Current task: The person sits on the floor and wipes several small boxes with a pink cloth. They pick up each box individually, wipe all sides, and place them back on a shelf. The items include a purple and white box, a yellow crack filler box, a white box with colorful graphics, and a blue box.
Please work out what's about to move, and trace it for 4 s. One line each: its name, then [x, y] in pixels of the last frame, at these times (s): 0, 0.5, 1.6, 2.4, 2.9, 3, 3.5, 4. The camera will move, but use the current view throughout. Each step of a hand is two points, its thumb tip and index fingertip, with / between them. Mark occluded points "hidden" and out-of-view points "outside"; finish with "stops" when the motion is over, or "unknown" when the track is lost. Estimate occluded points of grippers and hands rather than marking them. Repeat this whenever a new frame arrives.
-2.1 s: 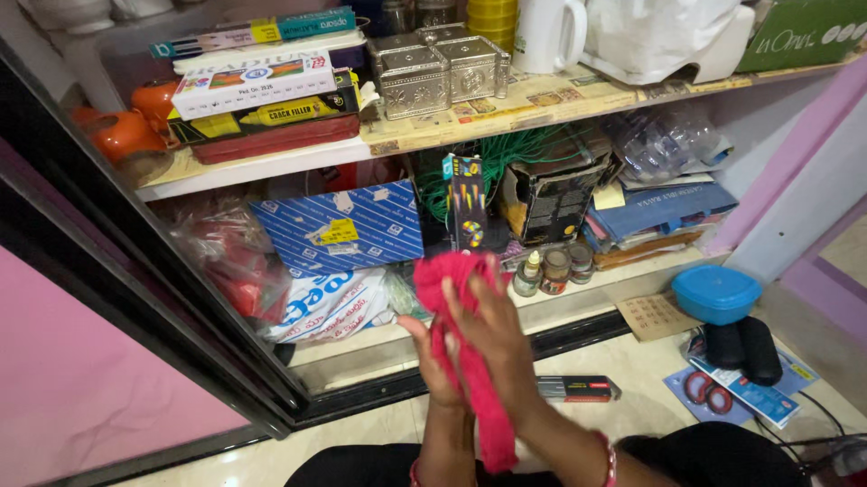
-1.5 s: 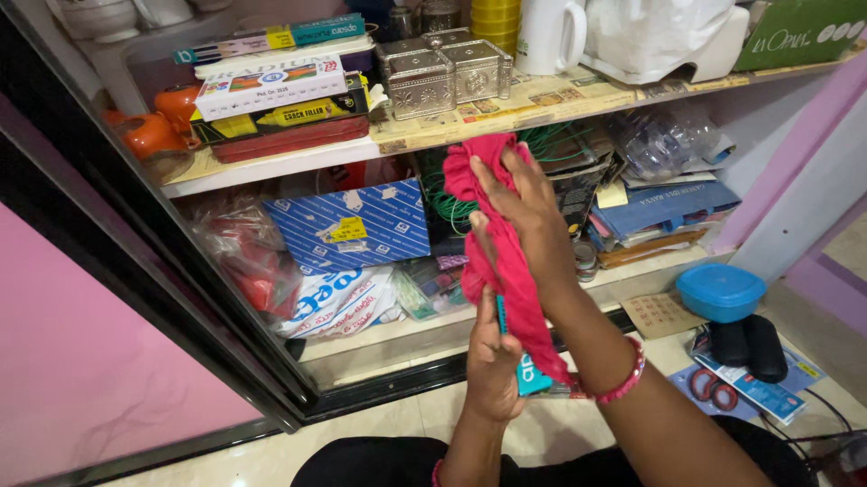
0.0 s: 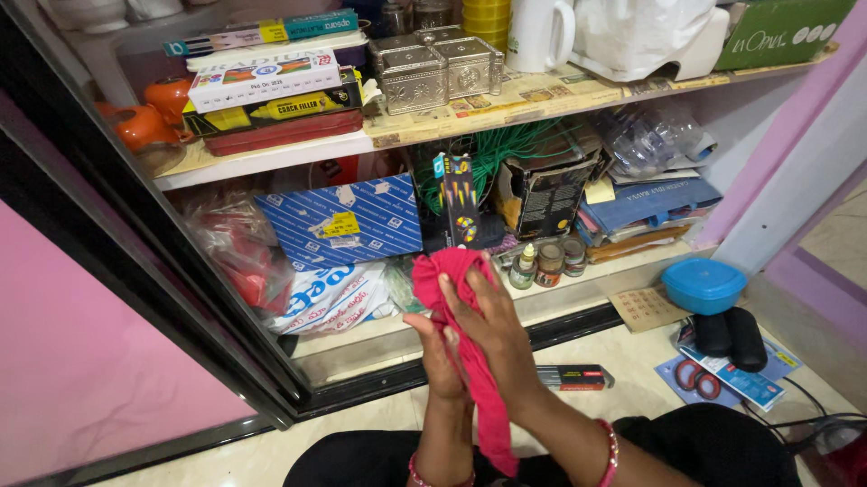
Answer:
pink cloth: [467, 338] [499, 244] [500, 281] [561, 238] [534, 246] [504, 278] [509, 284] [586, 232]
teal and black Apsara pencil box: [461, 230] [507, 324] [495, 336] [531, 305] [513, 316] [493, 345] [498, 343] [556, 302]
left hand: [407, 316]/[452, 269] [481, 352]/[497, 255] [446, 324]/[486, 271] [536, 375]/[528, 290] [520, 348]/[517, 282] [485, 327]/[496, 276] [498, 319]/[503, 271] [549, 318]/[541, 276]
right hand: [447, 327]/[442, 276] [476, 217]/[473, 164] [474, 261]/[479, 210] [527, 205]/[578, 135] [515, 219]/[533, 177] [486, 261]/[504, 210] [486, 265]/[533, 203] [582, 198]/[564, 183]

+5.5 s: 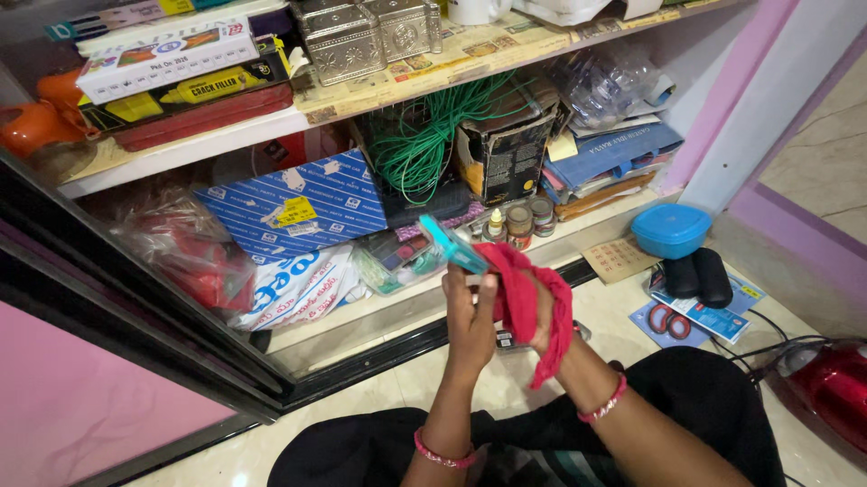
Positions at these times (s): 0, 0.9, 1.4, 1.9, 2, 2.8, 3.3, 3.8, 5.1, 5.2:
pink cloth: [522, 295] [469, 250] [449, 319] [429, 263] [424, 260] [415, 308] [395, 283] [410, 348] [424, 294] [440, 280]
teal and black Apsara pencil box: [463, 257] [486, 319] [425, 233] [471, 362] [481, 349] [418, 206] [407, 183] [387, 239] [480, 356] [480, 330]
left hand: [489, 278]/[465, 246] [455, 281]/[482, 250] [420, 280]/[436, 247] [437, 283]/[451, 244] [439, 284]/[452, 244] [406, 288]/[431, 251] [410, 290]/[432, 245] [379, 314]/[383, 249] [453, 326]/[463, 245] [500, 329]/[476, 247]
right hand: [509, 268]/[484, 261] [451, 227]/[454, 174] [437, 343]/[441, 277] [422, 234]/[437, 167] [419, 217]/[434, 151] [409, 301]/[418, 235] [403, 278]/[408, 214] [399, 345]/[401, 277] [421, 269]/[458, 184] [445, 221]/[474, 153]

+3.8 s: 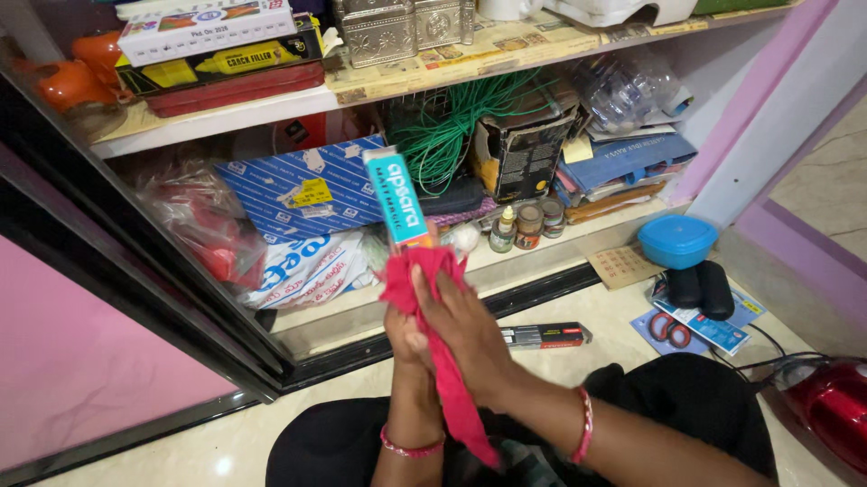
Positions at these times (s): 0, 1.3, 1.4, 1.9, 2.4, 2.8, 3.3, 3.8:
pink cloth: [433, 331] [473, 268] [508, 247] [623, 237] [650, 336] [650, 336] [650, 336] hidden
teal and black Apsara pencil box: [406, 227] [492, 349] [493, 323] [513, 277] [522, 296] [554, 301] [491, 193] [233, 5]
left hand: [394, 301]/[401, 237] [469, 316]/[479, 239] [514, 323]/[492, 241] [529, 306]/[507, 242] [534, 292]/[529, 269] [539, 318]/[543, 293] [378, 229]/[384, 192] [36, 27]/outside
right hand: [412, 333]/[419, 265] [440, 258]/[483, 175] [467, 212]/[501, 146] [594, 192]/[604, 202] [600, 288]/[603, 246] [593, 306]/[585, 235] [550, 198]/[537, 171] [382, 24]/outside

